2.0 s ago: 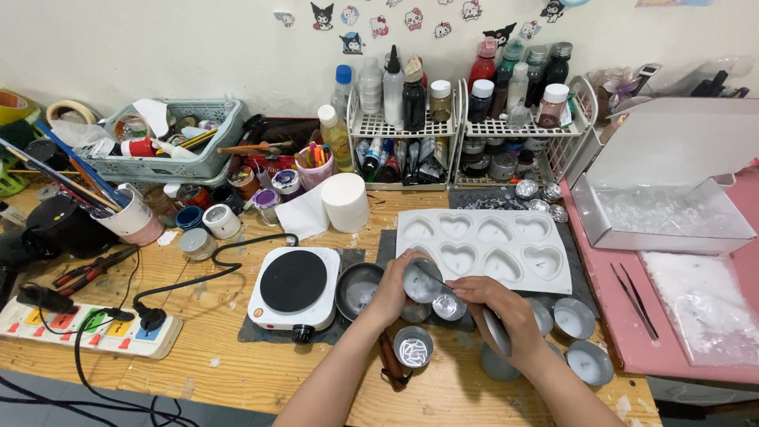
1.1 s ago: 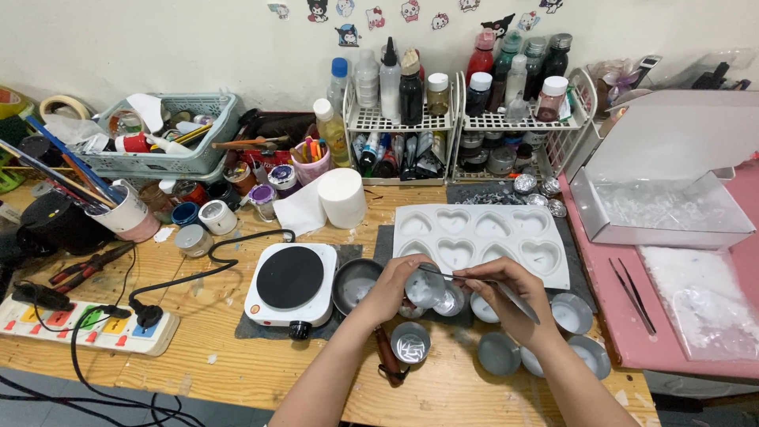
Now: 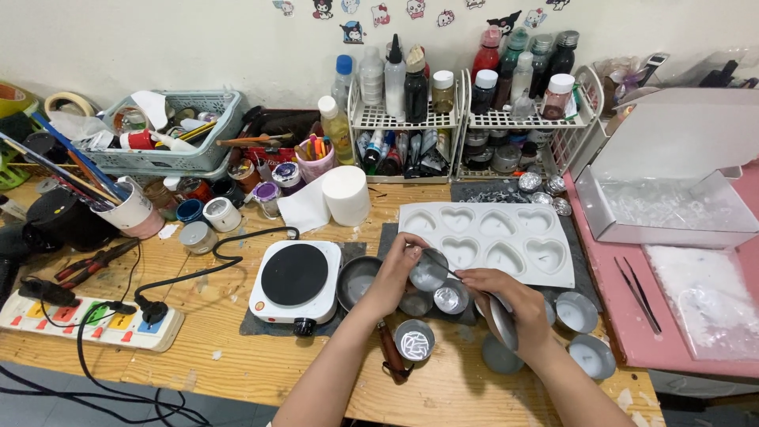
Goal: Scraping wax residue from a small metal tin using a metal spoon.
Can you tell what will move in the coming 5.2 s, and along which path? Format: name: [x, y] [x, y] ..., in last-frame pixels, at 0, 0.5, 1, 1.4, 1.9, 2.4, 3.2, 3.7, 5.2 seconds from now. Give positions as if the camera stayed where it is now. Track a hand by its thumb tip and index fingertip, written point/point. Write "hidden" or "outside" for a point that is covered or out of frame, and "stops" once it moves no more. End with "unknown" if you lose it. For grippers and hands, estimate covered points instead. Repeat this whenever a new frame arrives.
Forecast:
metal spoon: [484, 298] [487, 288] [492, 285] [492, 276] [493, 274] [493, 272] [493, 305] [496, 296] [484, 290]
left hand: [416, 247]/[425, 247] [415, 246]/[429, 237] [408, 251]/[425, 243] [411, 255]/[426, 248] [412, 261]/[429, 252] [413, 260]/[428, 252] [412, 256]/[427, 239] [416, 263]/[427, 247] [403, 253]/[420, 247]
right hand: [472, 290]/[469, 280] [475, 279]/[468, 267] [478, 276]/[468, 270] [479, 269]/[472, 273] [480, 266]/[476, 272] [481, 263]/[478, 269] [475, 287]/[477, 282] [480, 284]/[478, 279] [470, 282]/[462, 274]

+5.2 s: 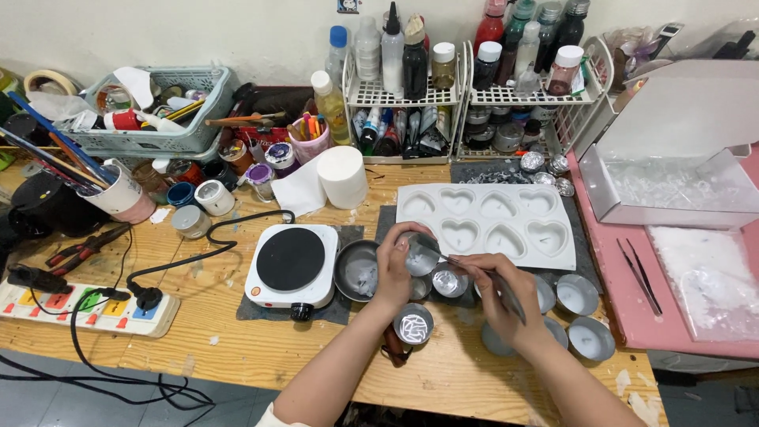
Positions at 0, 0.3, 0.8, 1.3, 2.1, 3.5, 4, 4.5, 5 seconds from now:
small round metal tin: [419, 254] [421, 257] [420, 257] [426, 254] [419, 267] [414, 255] [418, 239] [451, 273] [457, 283]
metal spoon: [489, 278] [492, 266] [489, 263] [488, 270] [478, 294] [488, 285] [492, 265] [534, 240] [526, 247]
left hand: [405, 239]/[422, 233] [411, 241]/[425, 238] [412, 242]/[425, 239] [421, 241]/[427, 230] [408, 246]/[425, 249] [400, 236]/[418, 239] [410, 231]/[416, 222] [438, 257]/[446, 247] [432, 242]/[433, 220]
right hand: [474, 269]/[465, 261] [480, 259]/[468, 258] [480, 252]/[473, 262] [478, 262]/[468, 261] [466, 286]/[459, 277] [475, 278]/[467, 270] [485, 260]/[478, 259] [532, 233]/[523, 232] [520, 236]/[510, 237]

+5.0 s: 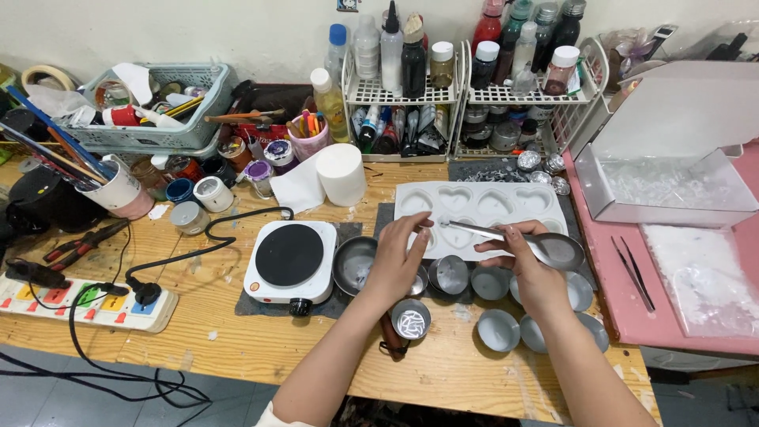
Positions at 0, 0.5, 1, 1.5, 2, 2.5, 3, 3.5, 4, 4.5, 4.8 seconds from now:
small round metal tin: [449, 274] [449, 274] [449, 274] [455, 276] [447, 257] [423, 239] [425, 239] [416, 243] [414, 264] [415, 253] [409, 261]
metal spoon: [518, 238] [502, 248] [510, 241] [531, 233] [539, 230] [505, 266] [476, 274] [461, 283] [481, 262] [484, 273] [480, 272]
left hand: [426, 233]/[427, 213] [433, 238]/[437, 228] [377, 262]/[381, 248] [450, 302]/[450, 251] [451, 286]/[439, 234] [444, 260]/[420, 215] [414, 225]/[427, 219] [413, 231]/[421, 230] [413, 239]/[423, 249] [402, 232]/[418, 237] [393, 229]/[415, 242]
right hand: [512, 228]/[503, 229] [494, 240]/[486, 240] [509, 232]/[499, 232] [529, 225]/[521, 225] [539, 223]/[530, 222] [499, 258]/[491, 250] [466, 267]/[458, 247] [453, 283]/[440, 258] [470, 262]/[456, 256] [470, 269]/[455, 256] [466, 272]/[450, 263]

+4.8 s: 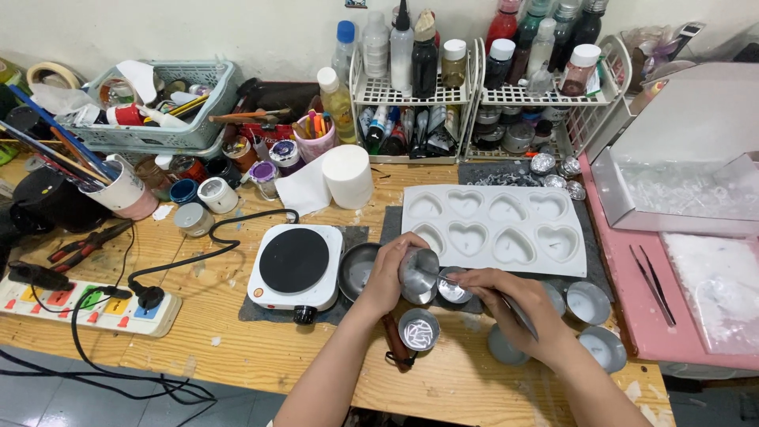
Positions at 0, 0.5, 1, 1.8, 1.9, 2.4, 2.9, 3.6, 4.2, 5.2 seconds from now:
small round metal tin: [419, 275] [421, 281] [416, 275] [430, 251] [432, 249] [420, 264] [423, 275] [419, 279] [416, 276] [423, 262]
metal spoon: [495, 292] [488, 283] [486, 282] [477, 303] [475, 304] [487, 305] [485, 303] [482, 277] [475, 282] [479, 295]
left hand: [402, 241]/[425, 254] [411, 252]/[432, 267] [399, 246]/[424, 254] [411, 235]/[420, 237] [410, 233]/[424, 232] [400, 241]/[425, 247] [411, 248]/[431, 257] [405, 246]/[427, 259] [394, 241]/[421, 253] [425, 243]/[435, 237]
right hand: [480, 291]/[463, 282] [478, 271]/[467, 279] [475, 281]/[463, 275] [477, 308]/[455, 279] [475, 304]/[454, 276] [476, 307]/[459, 280] [478, 309]/[461, 285] [474, 270]/[461, 276] [468, 271]/[454, 277] [464, 292]/[455, 269]

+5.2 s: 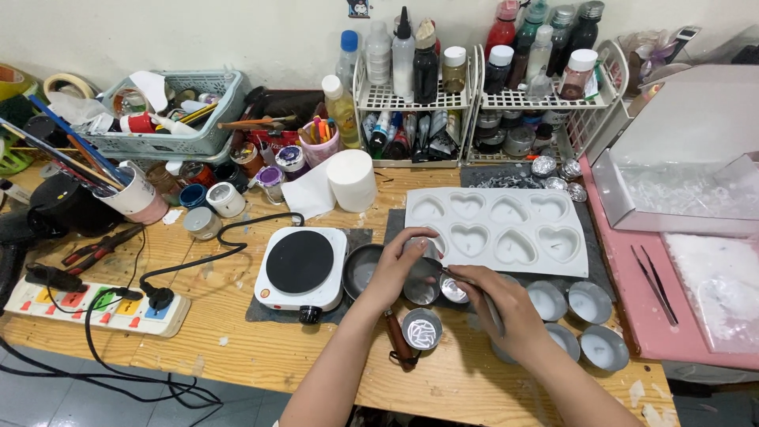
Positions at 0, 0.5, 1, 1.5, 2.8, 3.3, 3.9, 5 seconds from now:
small round metal tin: [423, 261] [424, 251] [431, 264] [426, 262] [432, 262] [433, 273] [436, 263] [423, 254]
metal spoon: [477, 292] [482, 282] [492, 286] [479, 281] [486, 276] [479, 284] [486, 279] [479, 279]
left hand: [424, 242]/[434, 237] [421, 238]/[430, 224] [432, 253]/[440, 245] [420, 240]/[431, 243] [429, 243]/[438, 239] [436, 256]/[443, 253] [435, 252]/[442, 244] [398, 240]/[416, 232]
right hand: [463, 290]/[453, 267] [468, 280]/[456, 266] [480, 282]/[468, 273] [472, 276]/[460, 272] [478, 267]/[466, 267] [470, 286]/[460, 277] [480, 279]/[466, 274] [474, 273]/[457, 269]

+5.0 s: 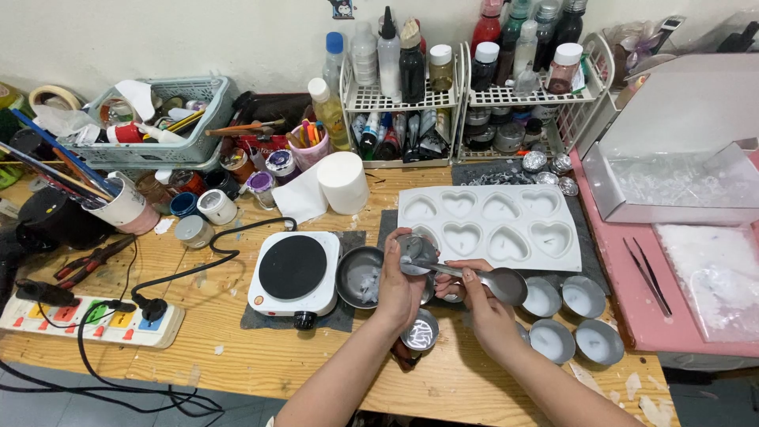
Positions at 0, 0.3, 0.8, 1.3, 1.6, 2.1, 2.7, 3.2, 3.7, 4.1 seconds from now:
small round metal tin: [416, 254] [415, 255] [417, 251] [441, 255] [437, 271] [429, 261] [417, 259] stops
metal spoon: [472, 276] [471, 277] [471, 271] [491, 273] [486, 283] [486, 279] [477, 278] [476, 275] [473, 273] [470, 272]
left hand: [390, 240]/[409, 232] [389, 243]/[407, 234] [393, 244]/[407, 231] [433, 252]/[429, 226] [441, 265]/[434, 258] [431, 248]/[439, 240] [405, 239]/[418, 241] [405, 242]/[416, 240] [400, 241]/[412, 240] [399, 245]/[409, 238]
right hand: [467, 270]/[450, 267] [464, 270]/[448, 267] [466, 265]/[447, 262] [476, 269]/[462, 258] [471, 285]/[459, 271] [474, 280]/[458, 269] [468, 273]/[453, 269] [470, 265]/[456, 272] [469, 262]/[460, 269] [467, 262]/[449, 266]

